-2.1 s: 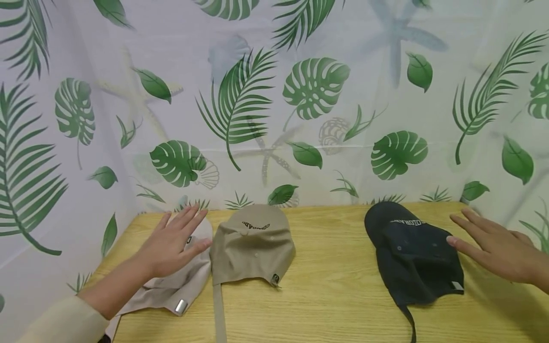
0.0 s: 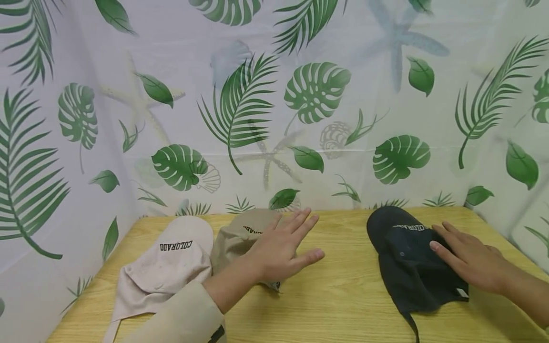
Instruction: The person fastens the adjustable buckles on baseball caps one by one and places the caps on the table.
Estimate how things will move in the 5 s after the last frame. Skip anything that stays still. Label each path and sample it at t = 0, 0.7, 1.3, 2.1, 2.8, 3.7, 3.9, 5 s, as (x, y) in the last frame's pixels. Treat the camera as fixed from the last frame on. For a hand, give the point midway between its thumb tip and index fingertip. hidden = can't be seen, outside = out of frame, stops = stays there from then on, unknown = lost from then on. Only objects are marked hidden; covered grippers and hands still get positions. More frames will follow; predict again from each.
navy baseball cap: (415, 258) (415, 258) (412, 256) (403, 257) (370, 253) (327, 248) (321, 247) (305, 249)
left hand: (325, 227) (365, 239) (405, 269) (389, 286) (352, 279) (311, 272) (305, 271) (279, 261)
right hand: (427, 230) (425, 232) (422, 240) (412, 243) (381, 244) (340, 243) (334, 243) (332, 246)

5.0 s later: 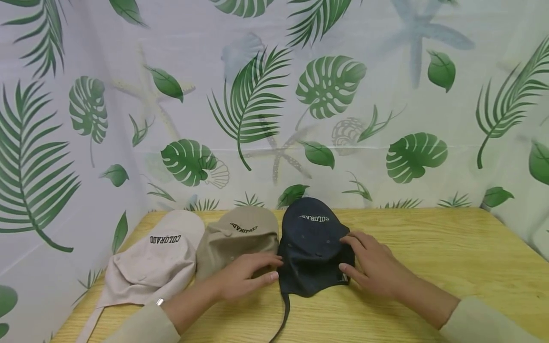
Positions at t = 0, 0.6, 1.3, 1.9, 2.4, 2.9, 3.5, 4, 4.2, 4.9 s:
left hand: (289, 260) (298, 297) (299, 299) (305, 293) (312, 295) (311, 287) (313, 290) stops
right hand: (342, 246) (342, 270) (342, 276) (336, 279) (340, 280) (334, 281) (330, 284) stops

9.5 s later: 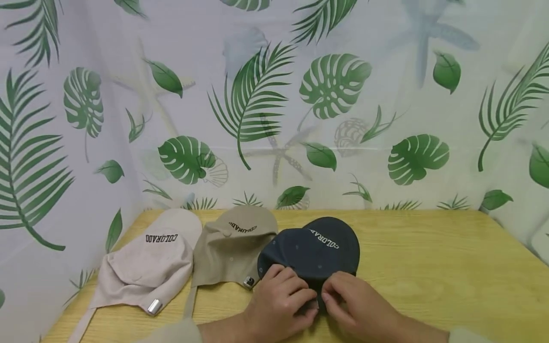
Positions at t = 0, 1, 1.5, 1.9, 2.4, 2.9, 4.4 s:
right hand: (327, 282) (325, 292) (330, 292) (326, 293) (323, 290) (326, 290) (322, 296)

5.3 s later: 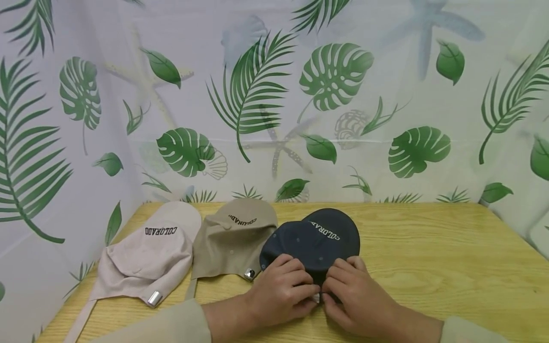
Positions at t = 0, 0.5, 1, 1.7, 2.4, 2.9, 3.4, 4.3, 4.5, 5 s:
left hand: (324, 284) (323, 282) (322, 283) (324, 282) (322, 277) (314, 273) (312, 269) stops

